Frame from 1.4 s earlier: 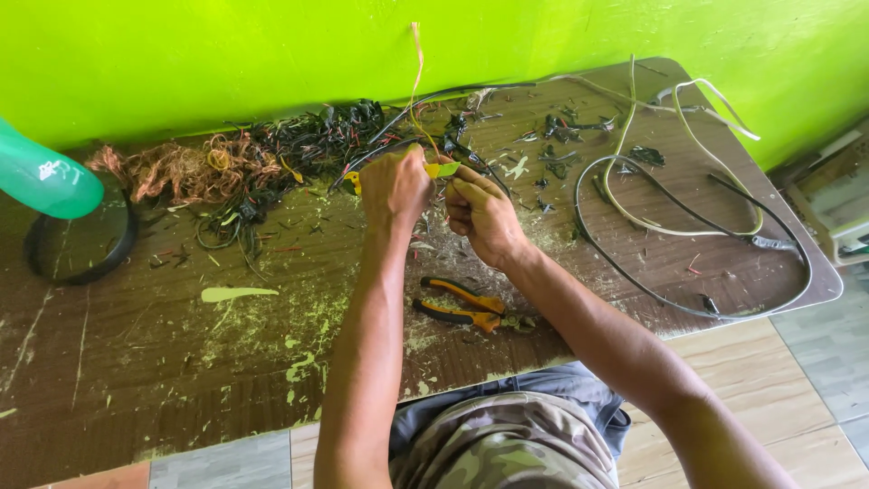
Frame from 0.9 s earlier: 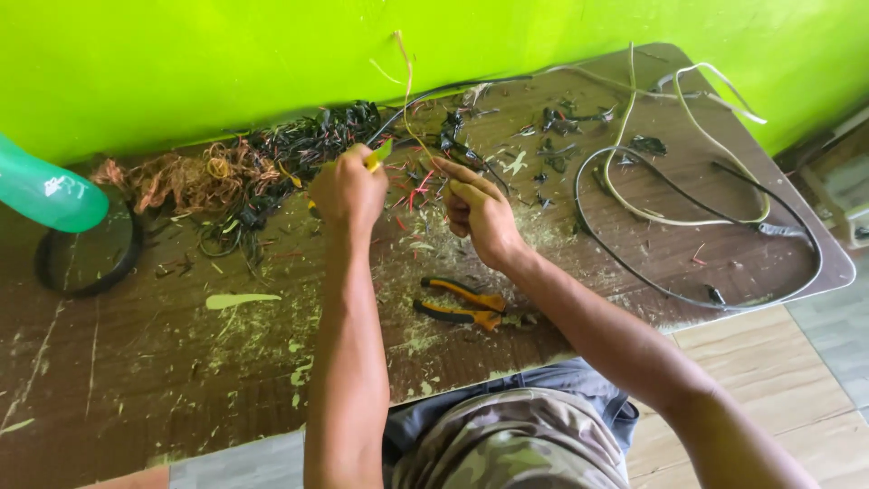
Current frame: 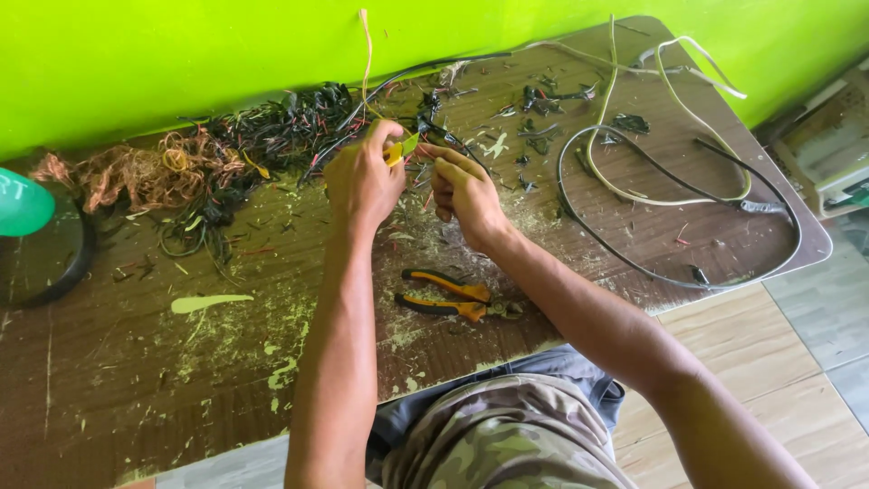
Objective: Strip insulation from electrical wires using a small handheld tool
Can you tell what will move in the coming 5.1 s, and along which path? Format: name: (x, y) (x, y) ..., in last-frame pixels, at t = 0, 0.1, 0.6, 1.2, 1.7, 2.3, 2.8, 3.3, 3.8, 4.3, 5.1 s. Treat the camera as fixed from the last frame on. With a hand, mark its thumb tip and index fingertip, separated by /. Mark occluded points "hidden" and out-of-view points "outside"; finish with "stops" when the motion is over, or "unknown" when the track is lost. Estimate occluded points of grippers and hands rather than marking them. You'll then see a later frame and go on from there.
yellow utility knife: (394, 153) (395, 155) (397, 154) (379, 145) (373, 145) (373, 145) (418, 161) (412, 158) (337, 145) (388, 142) (378, 144)
thin yellow and red wire strands: (380, 117) (383, 116) (378, 117) (402, 154) (397, 164) (405, 146) (404, 124) (398, 123) (410, 105) (399, 121) (401, 166)
left hand: (392, 149)/(399, 136) (391, 146)/(399, 131) (398, 150)/(407, 135) (376, 147)/(384, 141) (374, 144)/(380, 141) (373, 144)/(377, 135) (418, 148)/(409, 160) (384, 146)/(393, 137) (336, 154)/(335, 150) (400, 133)/(403, 136) (392, 147)/(388, 163)
right hand: (440, 161)/(421, 148) (444, 159)/(422, 143) (442, 163)/(421, 146) (427, 175)/(407, 159) (419, 187)/(398, 175) (428, 171)/(408, 161) (435, 163)/(418, 144) (438, 168)/(424, 150) (447, 153)/(427, 123) (434, 169)/(410, 150) (420, 190)/(405, 178)

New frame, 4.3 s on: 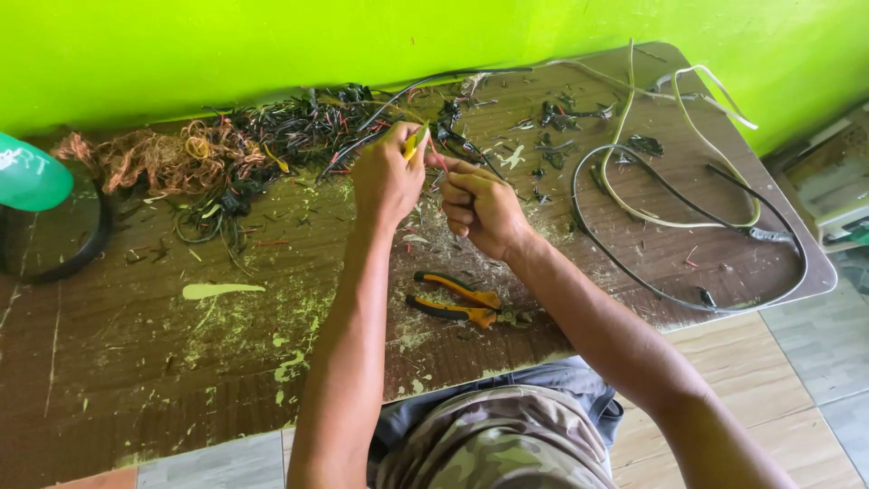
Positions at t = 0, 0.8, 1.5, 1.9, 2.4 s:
yellow utility knife: (410, 145) (398, 146) (405, 160) (398, 154) (436, 170)
thin yellow and red wire strands: (422, 125) (420, 169) (418, 175) (423, 164) (427, 138)
left hand: (423, 136)/(425, 140) (412, 150)/(406, 166) (417, 163)/(403, 180) (411, 158)/(404, 171) (423, 179)/(427, 173)
right hand: (453, 175)/(431, 154) (438, 194)/(424, 182) (435, 195)/(420, 189) (448, 181)/(434, 173) (458, 171)/(442, 158)

